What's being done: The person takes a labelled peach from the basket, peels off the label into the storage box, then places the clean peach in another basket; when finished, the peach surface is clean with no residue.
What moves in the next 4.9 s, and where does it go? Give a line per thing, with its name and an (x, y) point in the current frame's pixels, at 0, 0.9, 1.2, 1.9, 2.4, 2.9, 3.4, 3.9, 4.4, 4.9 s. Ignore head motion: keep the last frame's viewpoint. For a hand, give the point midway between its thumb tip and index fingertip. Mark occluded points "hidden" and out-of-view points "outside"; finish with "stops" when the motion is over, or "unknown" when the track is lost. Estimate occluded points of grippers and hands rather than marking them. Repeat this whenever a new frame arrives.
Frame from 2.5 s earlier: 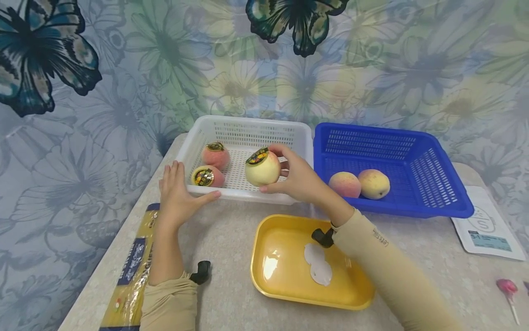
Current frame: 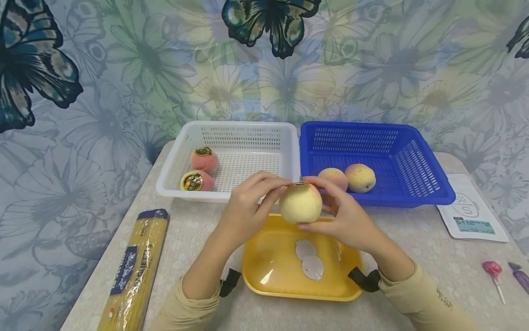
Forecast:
pale yellow peach with red blush: (301, 203) (309, 208) (313, 206) (334, 201) (342, 201) (345, 201) (360, 197) (403, 171) (397, 170) (395, 165)
black and gold label with white back: (300, 185) (283, 187) (282, 190) (283, 221) (283, 255) (286, 259) stops
left hand: (281, 188) (268, 178) (268, 183) (272, 214) (276, 247) (278, 248) (301, 194) (306, 181) unknown
right hand: (295, 203) (303, 209) (308, 207) (327, 199) (334, 199) (338, 200) (353, 196) (394, 170) (389, 166) (388, 161)

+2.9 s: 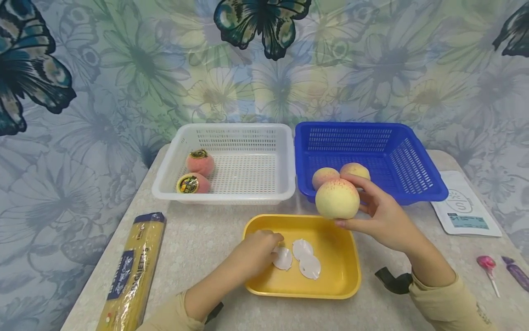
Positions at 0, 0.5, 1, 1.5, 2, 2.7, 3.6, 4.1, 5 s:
pale yellow peach with red blush: (337, 200) (352, 195) (394, 168) (390, 168) (388, 164) (382, 162) (362, 159) stops
left hand: (274, 248) (296, 193) (301, 181) unknown
right hand: (332, 199) (347, 194) (387, 168) (383, 165) (383, 160) (377, 160) (368, 147) (335, 159) (274, 173)

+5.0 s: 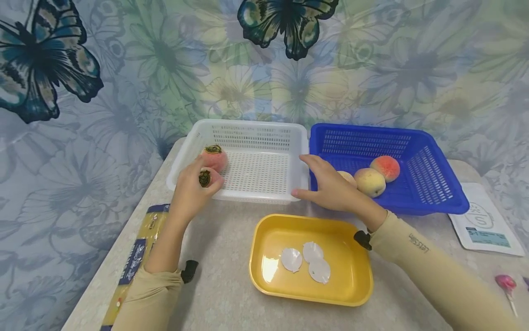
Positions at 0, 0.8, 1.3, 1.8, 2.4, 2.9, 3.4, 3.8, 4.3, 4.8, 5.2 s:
pink peach: (210, 179) (210, 179) (212, 177) (216, 176) (226, 167) (277, 184) (298, 190) (306, 196) (313, 197) stops
black and gold label with white back: (204, 177) (205, 174) (208, 171) (209, 170) (215, 164) (264, 182) (287, 186) (297, 192) (306, 192) stops
left hand: (210, 171) (204, 176) (209, 173) (210, 172) (220, 162) (271, 181) (290, 184) (296, 192) (299, 197) (300, 199) (298, 193)

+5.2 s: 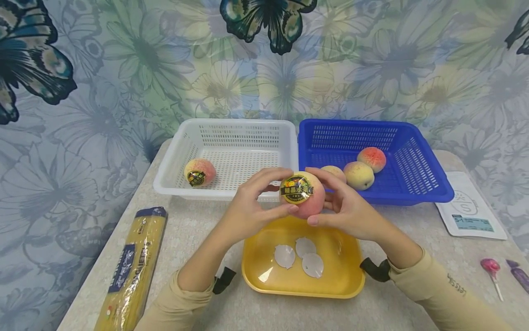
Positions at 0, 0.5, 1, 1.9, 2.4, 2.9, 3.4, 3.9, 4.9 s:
pink peach: (303, 195) (302, 192) (300, 195) (297, 199) (295, 197) (288, 192) (284, 188) (281, 186) (307, 153)
black and gold label with white back: (297, 189) (298, 187) (300, 190) (305, 198) (310, 198) (326, 207) (331, 233) (324, 252) (325, 260)
left hand: (288, 191) (289, 190) (290, 193) (289, 197) (288, 196) (281, 191) (276, 187) (274, 184) (300, 150)
right hand: (299, 193) (299, 191) (299, 188) (309, 195) (309, 193) (320, 197) (323, 226) (315, 248) (382, 188)

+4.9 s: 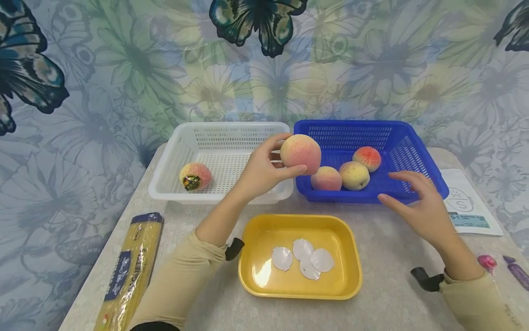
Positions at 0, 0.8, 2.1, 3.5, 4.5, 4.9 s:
pink peach: (301, 154) (328, 145) (329, 156) (313, 149) stops
black and gold label with white back: (191, 183) (191, 183) (191, 183) (191, 183) (189, 179) (191, 172)
left hand: (293, 152) (320, 140) (323, 149) (246, 177) (180, 167) (191, 173)
right hand: (376, 187) (402, 178) (404, 179) (389, 173) (267, 173) (265, 176)

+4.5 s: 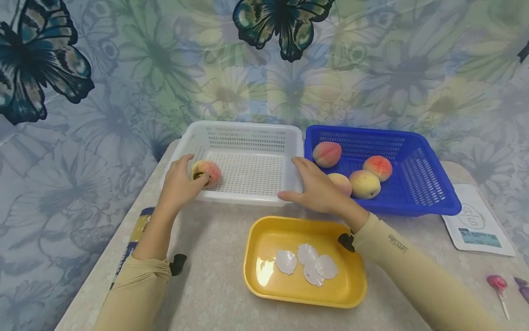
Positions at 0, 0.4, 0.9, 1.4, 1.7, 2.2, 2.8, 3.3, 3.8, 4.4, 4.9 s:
pink and yellow peach: (207, 174) (209, 173) (214, 169) (216, 169) (218, 166) (224, 159) (247, 171) (271, 185) (276, 188) (281, 193) (279, 194)
black and gold label with white back: (201, 177) (203, 170) (211, 167) (214, 164) (217, 161) (225, 157) (251, 166) (281, 180) (289, 182) (294, 177) (309, 177)
left hand: (194, 164) (203, 171) (210, 167) (211, 166) (213, 165) (222, 159) (247, 169) (274, 187) (282, 192) stops

